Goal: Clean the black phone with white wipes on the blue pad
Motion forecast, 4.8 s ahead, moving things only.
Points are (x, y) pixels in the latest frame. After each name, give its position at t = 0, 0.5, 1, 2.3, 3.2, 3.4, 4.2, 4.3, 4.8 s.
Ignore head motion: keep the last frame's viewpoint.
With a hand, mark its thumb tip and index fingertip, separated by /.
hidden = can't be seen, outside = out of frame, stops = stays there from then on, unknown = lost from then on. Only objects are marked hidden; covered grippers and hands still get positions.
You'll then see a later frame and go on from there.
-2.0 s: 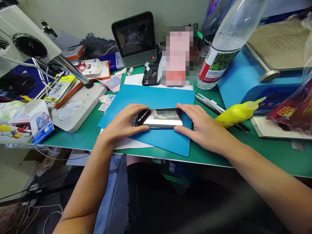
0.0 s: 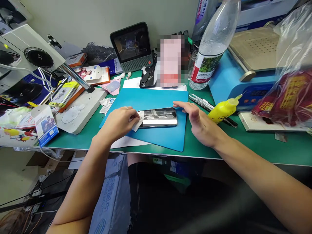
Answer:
white wipe: (138, 122) (174, 118) (140, 116) (173, 107) (167, 106) (158, 109) (155, 108) (148, 113) (168, 116)
left hand: (136, 117)/(137, 121) (170, 110)/(170, 113) (136, 112)/(137, 115) (189, 132)/(180, 112) (196, 133)/(176, 108) (179, 132)/(165, 111) (172, 128)/(164, 110) (162, 135)/(155, 117) (180, 148)/(174, 123)
right hand: (195, 110)/(170, 103) (193, 109)/(170, 102) (192, 110)/(169, 103) (191, 112)/(170, 104) (194, 113)/(172, 104) (194, 113)/(172, 104) (170, 124)/(171, 106) (169, 125)/(171, 105) (174, 124)/(173, 104)

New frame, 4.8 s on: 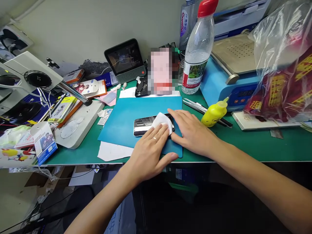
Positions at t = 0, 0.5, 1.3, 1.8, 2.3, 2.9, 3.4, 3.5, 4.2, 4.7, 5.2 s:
white wipe: (163, 122) (135, 128) (133, 127) (133, 127) (136, 122) (131, 124) (127, 126) stops
left hand: (178, 154)/(170, 128) (147, 151)/(142, 132) (143, 142)/(137, 129) (137, 137)/(138, 127) (134, 126)/(137, 121) (139, 134)/(131, 119) (138, 133)/(133, 115) (138, 133)/(132, 114) (135, 133)/(132, 114) stops
right hand: (170, 130)/(167, 110) (170, 130)/(167, 111) (169, 129)/(168, 110) (169, 130)/(168, 110) (169, 130)/(168, 110) (157, 129)/(156, 111) (128, 127)/(135, 124) (128, 128)/(135, 123) (122, 131)/(134, 121) (122, 133)/(134, 119) (124, 134)/(134, 119)

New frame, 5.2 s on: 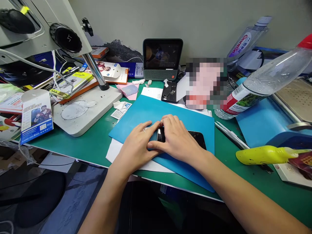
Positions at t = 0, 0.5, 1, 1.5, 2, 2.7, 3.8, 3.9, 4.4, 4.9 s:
white wipe: (146, 131) (146, 131) (146, 131) (146, 131) (146, 131) (146, 131) hidden hidden (150, 131) (184, 150)
clear glass screen protector with black rim: (180, 138) (179, 138) (180, 136) (180, 133) (174, 133) (187, 122) (181, 122) stops
left hand: (157, 145)/(161, 122) (161, 147)/(163, 122) (165, 150)/(162, 127) (175, 136)/(166, 123) (169, 142)/(172, 122) (179, 112)/(187, 110) (172, 124)/(175, 112) (164, 124)/(165, 114) (149, 131)/(150, 131) (190, 177)/(190, 152)
right hand: (147, 142)/(159, 127) (145, 142)/(159, 127) (151, 138)/(157, 126) (226, 142)/(208, 128) (202, 144)/(202, 125) (214, 139)/(209, 126) (261, 148)/(207, 130) (265, 147)/(210, 137) (245, 150)/(203, 131) (257, 155)/(206, 134)

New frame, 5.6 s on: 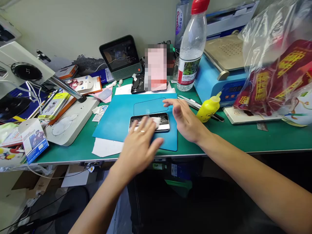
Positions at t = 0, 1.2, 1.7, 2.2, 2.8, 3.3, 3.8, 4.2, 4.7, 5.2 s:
white wipe: (154, 122) (163, 124) (142, 125) (141, 127) (159, 120) (137, 120) (164, 123) (139, 119) (155, 123) (121, 128)
left hand: (163, 136)/(158, 122) (181, 154)/(165, 120) (155, 155)/(142, 124) (168, 152)/(146, 121) (190, 151)/(162, 117) (155, 141)/(137, 120) (192, 159)/(167, 122) (157, 136)/(144, 117) (175, 150)/(161, 124) (120, 125)/(121, 128)
right hand: (178, 105)/(161, 104) (167, 134)/(164, 107) (170, 132)/(164, 110) (168, 126)/(163, 109) (180, 114)/(168, 105) (170, 125)/(168, 108) (173, 120)/(168, 107) (172, 121)/(167, 105) (172, 120)/(170, 104) (167, 103)/(156, 85)

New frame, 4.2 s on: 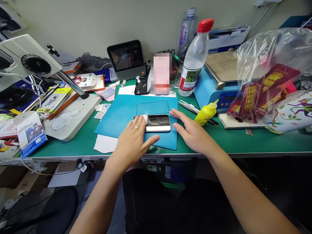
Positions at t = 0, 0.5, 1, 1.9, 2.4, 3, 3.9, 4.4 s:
white wipe: (144, 119) (161, 123) (127, 126) hidden hidden (117, 114) stops
clear glass screen protector with black rim: (153, 108) (153, 108) (153, 108) (151, 106) (152, 108) (152, 114) (153, 122) (152, 122)
left hand: (159, 135)/(147, 118) (176, 148)/(163, 125) (124, 123)/(124, 126) (137, 91)/(141, 100) (144, 107)/(144, 100) (146, 121)/(147, 108) (139, 135)/(140, 108) (136, 131)/(138, 111)
right hand: (173, 123)/(169, 108) (174, 121)/(172, 107) (169, 106)/(160, 89) (165, 106)/(161, 100) (159, 109)/(157, 110) (161, 121)/(155, 109) (165, 128)/(164, 105) (161, 130)/(161, 108)

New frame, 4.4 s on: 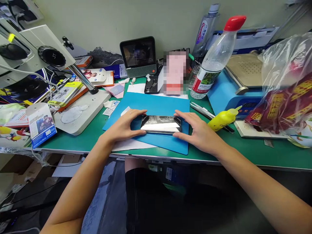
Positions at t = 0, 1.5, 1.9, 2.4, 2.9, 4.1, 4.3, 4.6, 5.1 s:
white wipe: (125, 112) (125, 112) (125, 112) (125, 112) (125, 112) (133, 117) (139, 121) (140, 122) (147, 124)
left hand: (146, 132)/(148, 111) (147, 130)/(147, 117) (147, 130)/(148, 115) (146, 130)/(148, 115) (147, 130)/(148, 114) (133, 117)/(135, 117) (137, 121)/(140, 122) (140, 123)/(142, 124) (153, 123)/(155, 125)

